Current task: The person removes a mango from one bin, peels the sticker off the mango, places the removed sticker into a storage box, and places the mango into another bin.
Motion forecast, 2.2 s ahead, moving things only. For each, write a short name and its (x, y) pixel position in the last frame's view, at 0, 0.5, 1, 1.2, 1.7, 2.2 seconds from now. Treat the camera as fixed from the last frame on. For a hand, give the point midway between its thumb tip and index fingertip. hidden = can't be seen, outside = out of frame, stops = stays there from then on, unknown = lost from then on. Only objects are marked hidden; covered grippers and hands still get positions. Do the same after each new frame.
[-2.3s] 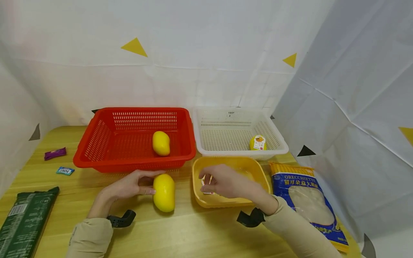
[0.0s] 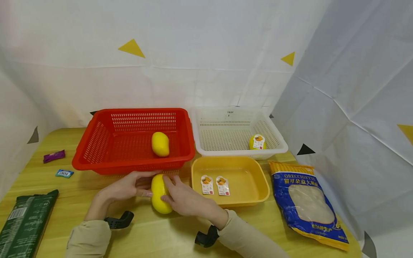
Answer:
left hand: (163, 183) (153, 181) (146, 180) (144, 176) (107, 151) (90, 147)

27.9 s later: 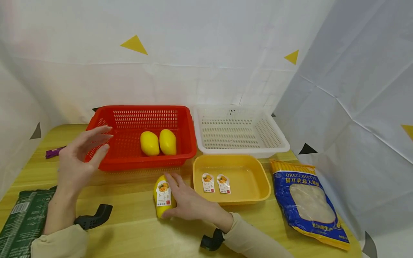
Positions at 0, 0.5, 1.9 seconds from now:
left hand: (113, 138) (158, 181) (166, 183)

